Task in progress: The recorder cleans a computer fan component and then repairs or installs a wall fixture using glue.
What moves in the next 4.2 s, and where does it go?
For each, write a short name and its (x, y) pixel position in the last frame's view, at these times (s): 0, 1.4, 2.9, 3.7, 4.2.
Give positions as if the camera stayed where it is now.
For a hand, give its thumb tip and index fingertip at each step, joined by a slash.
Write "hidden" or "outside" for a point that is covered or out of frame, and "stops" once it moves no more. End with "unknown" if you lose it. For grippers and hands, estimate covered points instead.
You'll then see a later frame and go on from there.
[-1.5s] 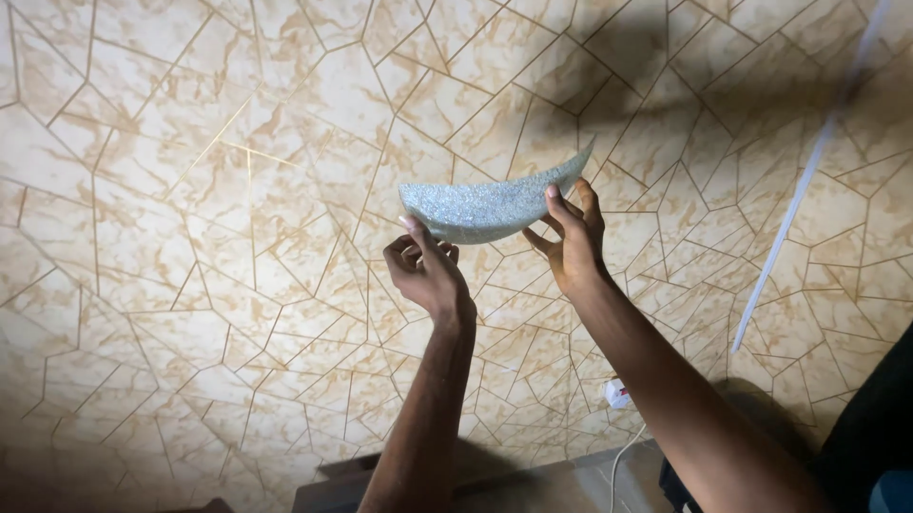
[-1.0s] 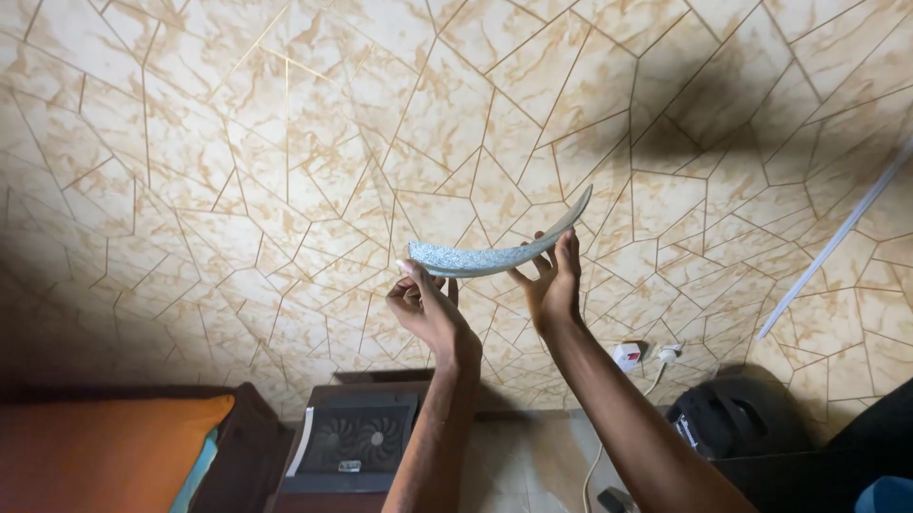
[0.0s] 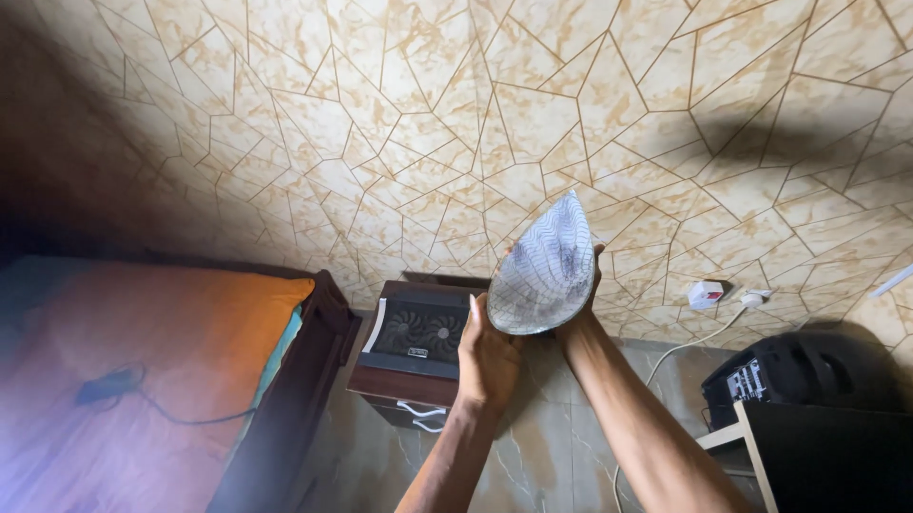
half-round patterned glass lamp shade: (545, 271) (513, 345) (562, 280) (536, 334) (512, 337)
left hand: (472, 302)/(497, 282) (429, 297)/(471, 294) (476, 302)/(501, 288) (460, 357)/(482, 339) (424, 355)/(450, 335)
right hand: (599, 239)/(537, 223) (523, 284)/(477, 302) (628, 212)/(580, 230) (591, 264)/(549, 284) (586, 275)/(530, 288)

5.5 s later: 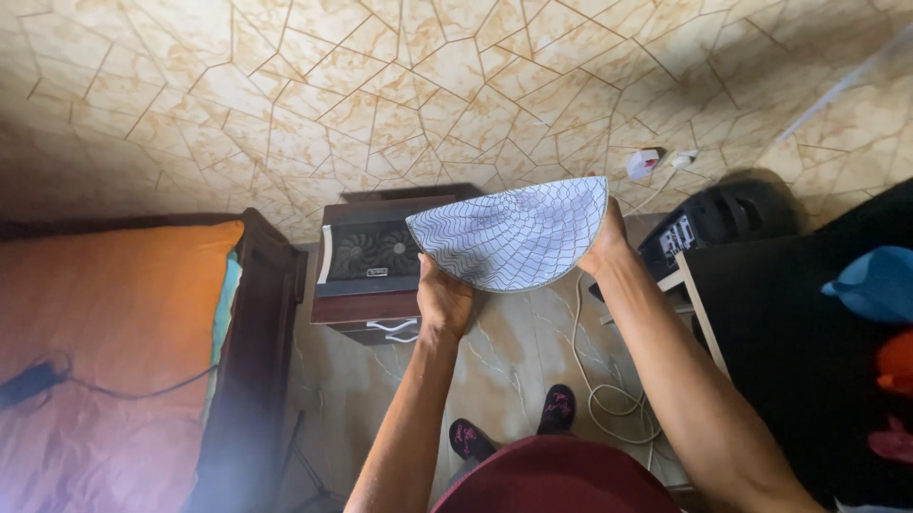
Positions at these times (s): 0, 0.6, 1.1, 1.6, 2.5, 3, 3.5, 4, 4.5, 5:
half-round patterned glass lamp shade: (514, 235) (611, 260) (749, 304) (850, 389) outside outside outside outside outside outside
left hand: (423, 253)/(445, 235) (543, 224)/(580, 218) (741, 247)/(783, 252) (896, 299)/outside outside outside outside outside outside outside
right hand: (593, 175)/(548, 186) (748, 251)/(708, 237) outside outside outside outside outside outside outside outside

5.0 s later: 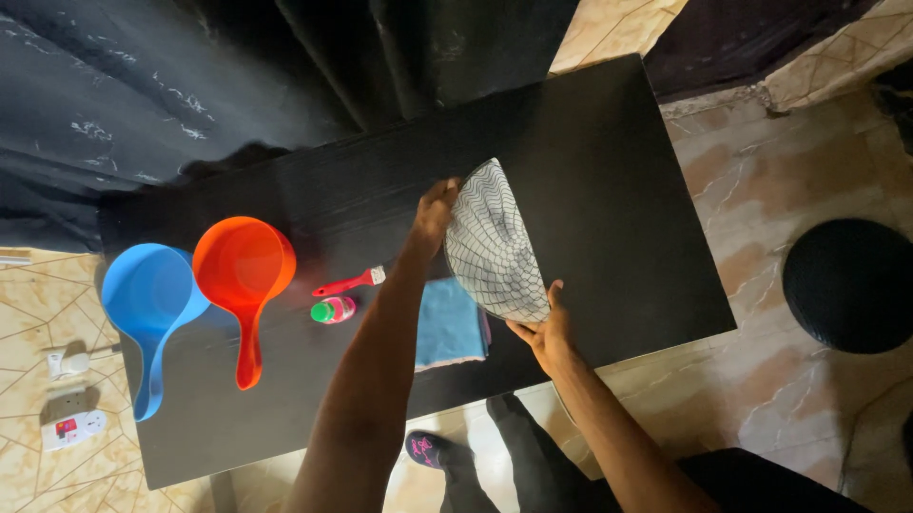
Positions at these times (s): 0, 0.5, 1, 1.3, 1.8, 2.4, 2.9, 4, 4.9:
left hand: (451, 183)/(460, 187) (445, 189)/(444, 179) (414, 190)/(409, 174) (350, 198)/(350, 178) outside unknown
right hand: (560, 284)/(528, 283) (565, 277)/(529, 284) (617, 249)/(586, 257) (619, 209)/(584, 202) (403, 219)/(365, 209) outside unknown

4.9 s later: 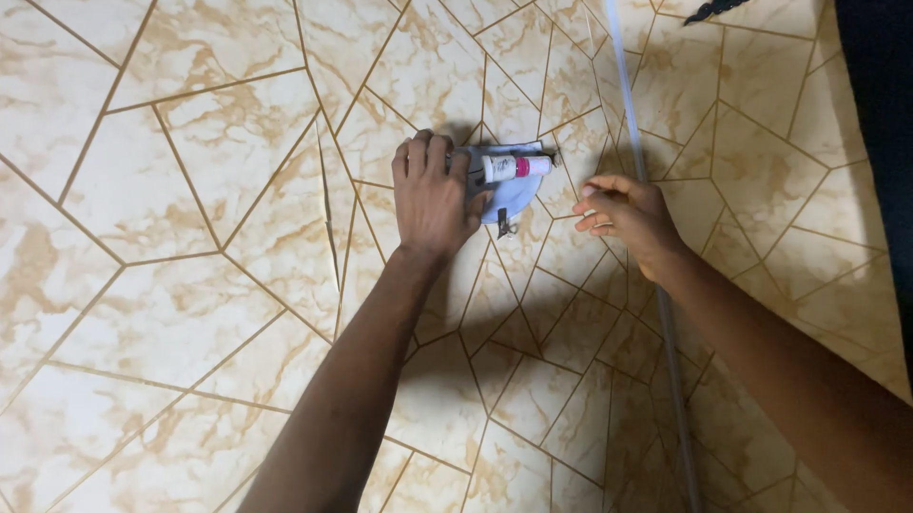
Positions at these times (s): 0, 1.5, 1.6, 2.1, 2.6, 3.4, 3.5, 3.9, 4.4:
left hand: (486, 198)/(463, 157) (499, 180)/(490, 164) (501, 180)/(491, 163) stops
right hand: (589, 194)/(583, 191) (536, 158)/(531, 161) (536, 161)/(531, 162) (537, 161)/(533, 152) (534, 174)/(536, 146) (534, 165)/(535, 145) (536, 156)/(535, 146) (541, 164)/(539, 149) (539, 155)/(536, 143)

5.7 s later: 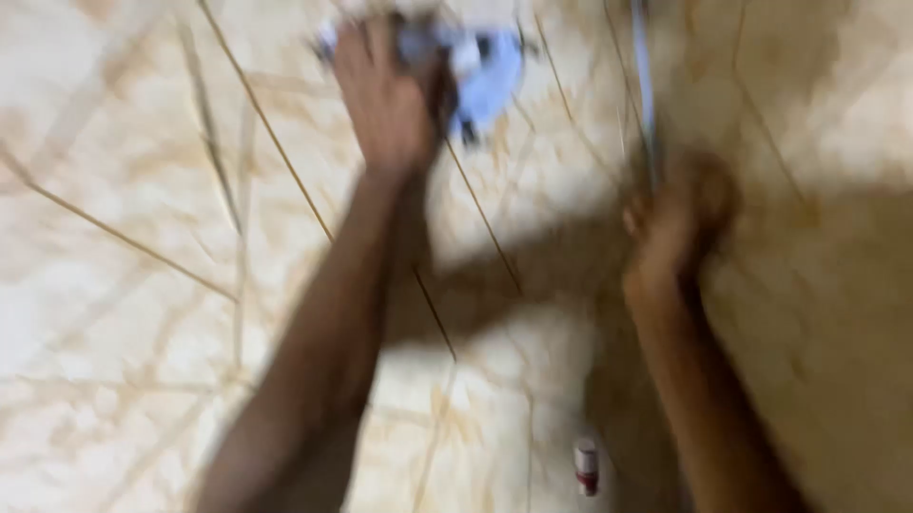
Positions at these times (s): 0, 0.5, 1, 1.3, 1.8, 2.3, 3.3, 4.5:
small white and pink light bulb: (586, 467) hidden hidden hidden hidden hidden outside outside
right hand: (533, 207)/(533, 194) outside outside outside outside outside outside outside

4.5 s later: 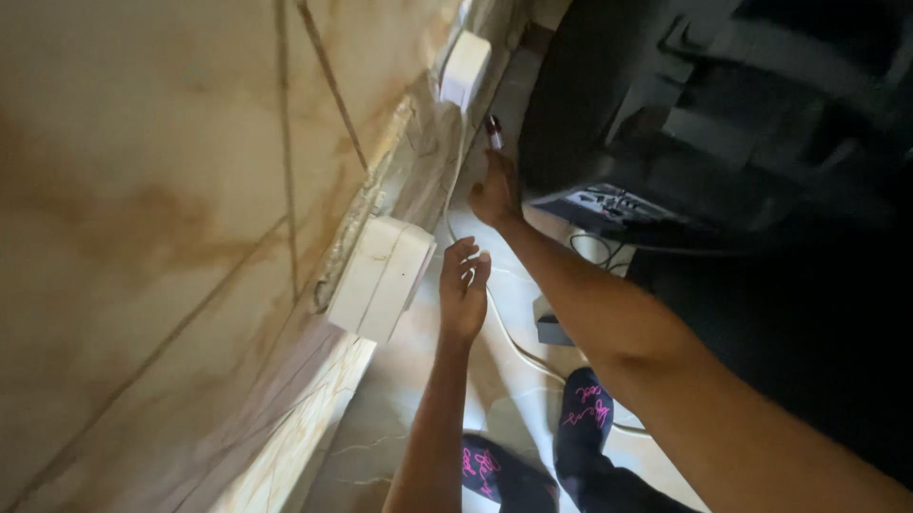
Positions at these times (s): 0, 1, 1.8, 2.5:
small white and pink light bulb: (494, 134) (503, 130) (517, 153) (522, 149)
left hand: (485, 256)/(471, 241) (496, 245)/(482, 226) (514, 246)/(499, 227) (573, 303)/(563, 296)
right hand: (477, 183)/(487, 147) (482, 175)/(494, 158) (483, 199)/(505, 168) (482, 263)/(491, 195)

